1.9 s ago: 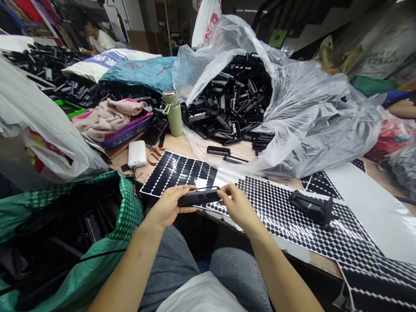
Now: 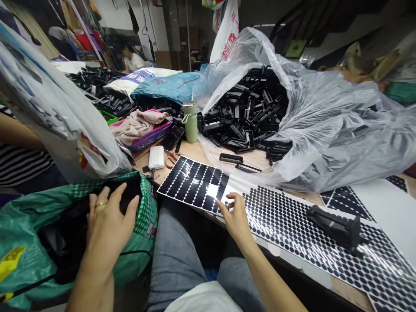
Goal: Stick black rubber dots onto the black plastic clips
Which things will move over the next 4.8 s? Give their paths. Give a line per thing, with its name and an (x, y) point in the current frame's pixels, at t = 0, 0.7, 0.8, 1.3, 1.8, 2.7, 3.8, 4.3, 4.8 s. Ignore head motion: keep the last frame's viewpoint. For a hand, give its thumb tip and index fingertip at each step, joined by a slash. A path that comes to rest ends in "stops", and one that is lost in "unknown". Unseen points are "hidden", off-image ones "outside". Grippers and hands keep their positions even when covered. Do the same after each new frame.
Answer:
black plastic clip: (231, 159) (219, 154) (210, 158) (200, 180) (208, 196) (211, 199) (208, 197) (204, 200) hidden
left hand: (146, 194)/(140, 181) (214, 155)/(214, 157) (203, 157)/(204, 160) (191, 176)/(194, 174) (200, 187)/(204, 187) (203, 190)/(208, 190) (204, 188)/(207, 189) (194, 190)/(198, 189) unknown
right hand: (220, 201)/(226, 197) (215, 196)/(217, 194) (214, 197)/(215, 194) (214, 196)/(211, 197) (227, 192)/(228, 197) (230, 195)/(230, 200) (219, 193)/(219, 198) (213, 193)/(216, 194) (278, 177)/(279, 175)

